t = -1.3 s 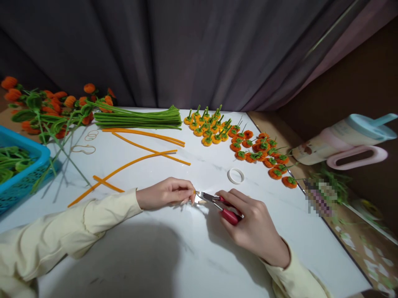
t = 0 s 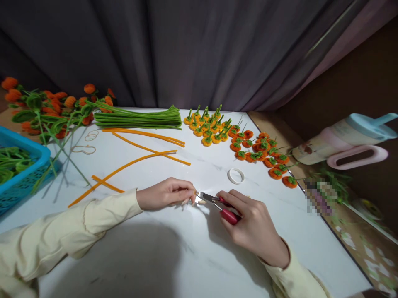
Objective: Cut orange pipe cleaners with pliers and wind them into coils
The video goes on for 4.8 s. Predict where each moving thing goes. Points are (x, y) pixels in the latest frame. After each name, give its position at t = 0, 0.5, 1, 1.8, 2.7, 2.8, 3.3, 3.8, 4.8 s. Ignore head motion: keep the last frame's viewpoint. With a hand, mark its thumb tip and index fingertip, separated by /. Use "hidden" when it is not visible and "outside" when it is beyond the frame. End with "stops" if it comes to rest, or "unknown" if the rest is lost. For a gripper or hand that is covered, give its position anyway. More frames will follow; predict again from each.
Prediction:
right hand: (228, 211)/(216, 201) (230, 209)/(219, 196) (227, 210)/(215, 199) (226, 210)/(215, 199) (224, 210)/(215, 200) (225, 210)/(215, 201) (226, 211)/(217, 207) (227, 213)/(218, 210) (228, 215)/(219, 213)

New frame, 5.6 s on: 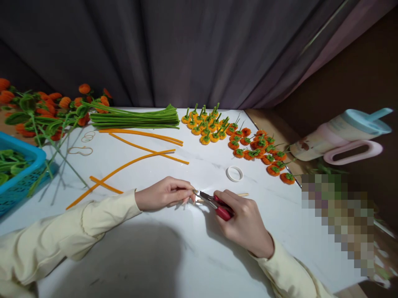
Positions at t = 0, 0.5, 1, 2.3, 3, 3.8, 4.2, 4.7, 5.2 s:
red-handled pliers: (218, 206) (219, 208) (219, 207) (226, 198) (220, 204) stops
right hand: (224, 209)/(215, 205) (224, 214)/(218, 213) (225, 211)/(217, 207) (230, 205)/(220, 196) (224, 209)/(215, 202) (225, 209)/(217, 203) (222, 210)/(213, 201) (225, 209)/(216, 206) (226, 207)/(218, 202)

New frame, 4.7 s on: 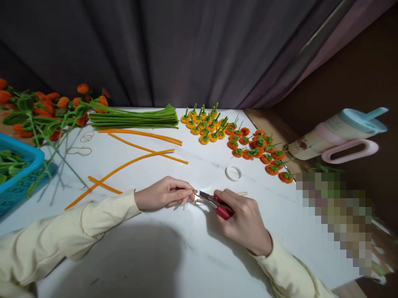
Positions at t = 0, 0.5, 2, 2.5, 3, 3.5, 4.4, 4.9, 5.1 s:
right hand: (225, 209)/(216, 205) (225, 206)/(218, 202) (222, 212)/(213, 207) (220, 216)/(211, 213) (220, 215)/(209, 203) (219, 214)/(209, 202) (218, 211)/(210, 203) stops

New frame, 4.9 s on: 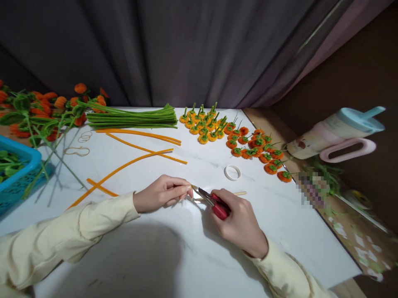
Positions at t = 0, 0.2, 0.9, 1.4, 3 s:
orange pipe cleaner bunch: (111, 193) (111, 193) (111, 194) (110, 194) (191, 185)

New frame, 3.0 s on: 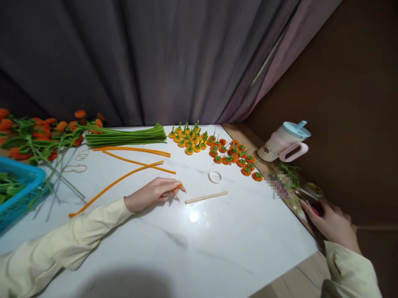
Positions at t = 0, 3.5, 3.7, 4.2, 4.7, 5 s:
orange pipe cleaner bunch: (179, 186) (45, 262) (14, 265) (49, 230) (54, 229) (54, 228)
orange pipe cleaner bunch: (117, 180) (243, 216) (205, 225) (203, 212) (201, 217) (204, 218)
left hand: (181, 182)/(182, 195) (153, 215)/(167, 211) (164, 197)/(170, 198) (171, 181)/(170, 191) (170, 187)/(168, 196) (169, 188)/(167, 198)

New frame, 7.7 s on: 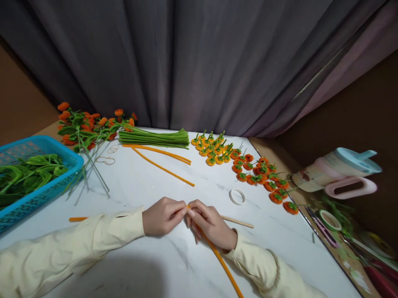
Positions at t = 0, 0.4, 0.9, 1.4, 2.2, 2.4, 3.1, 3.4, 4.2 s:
orange pipe cleaner bunch: (81, 219) (85, 217) (116, 210) stops
orange pipe cleaner bunch: (216, 252) (227, 267) (229, 270) (228, 267) (230, 269) (230, 269) (231, 270) (232, 271) (216, 251)
left hand: (185, 210)/(179, 221) (185, 212)/(175, 221) (188, 205)/(181, 216) (187, 203)/(182, 214) (187, 204)/(182, 217) (188, 204)/(181, 217) (189, 204)/(180, 216) (188, 203)/(181, 216) (189, 208)/(182, 218)
right hand: (189, 210)/(188, 219) (195, 220)/(186, 217) (195, 215)/(188, 201) (194, 209)/(186, 198) (198, 213)/(189, 193) (196, 213)/(188, 193) (197, 213)/(187, 193) (196, 213)/(187, 194) (193, 205)/(194, 213)

